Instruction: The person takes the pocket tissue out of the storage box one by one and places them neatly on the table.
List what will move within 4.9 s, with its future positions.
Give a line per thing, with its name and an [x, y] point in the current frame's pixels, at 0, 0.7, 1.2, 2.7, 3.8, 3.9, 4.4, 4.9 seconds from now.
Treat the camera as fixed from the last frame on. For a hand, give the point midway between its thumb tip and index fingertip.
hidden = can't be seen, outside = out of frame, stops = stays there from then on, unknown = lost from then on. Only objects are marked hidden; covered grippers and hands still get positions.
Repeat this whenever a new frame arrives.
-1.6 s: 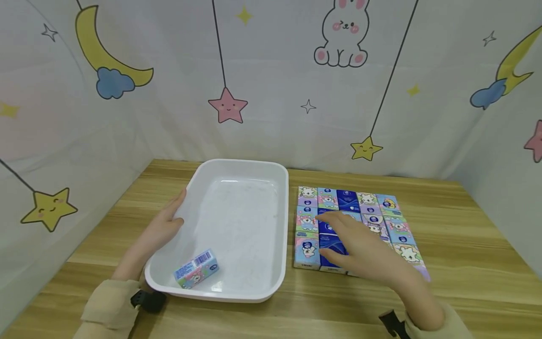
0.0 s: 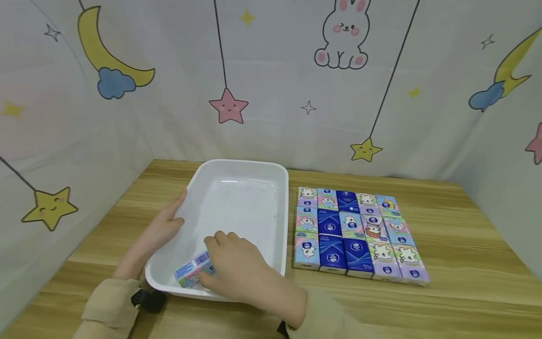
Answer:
light blue and pink pocket tissue pack: [194, 269] [189, 269] [190, 270] [211, 256] [266, 271] [272, 273] [294, 280] [309, 280]
right hand: [202, 258] [181, 262] [186, 270] [212, 252] [263, 268] [269, 270] [289, 276] [303, 277]

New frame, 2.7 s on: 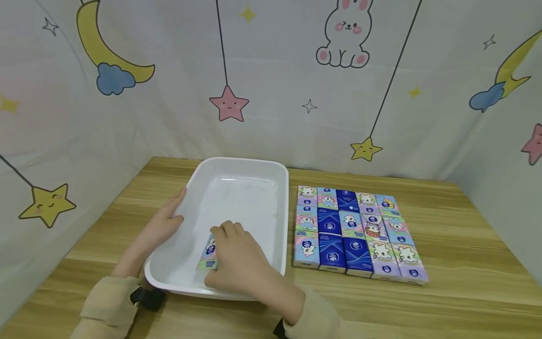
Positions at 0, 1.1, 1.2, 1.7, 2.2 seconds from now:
light blue and pink pocket tissue pack: [211, 254] [266, 270] [272, 271] [294, 279] [309, 279]
right hand: [212, 250] [263, 267] [269, 269] [289, 275] [303, 276]

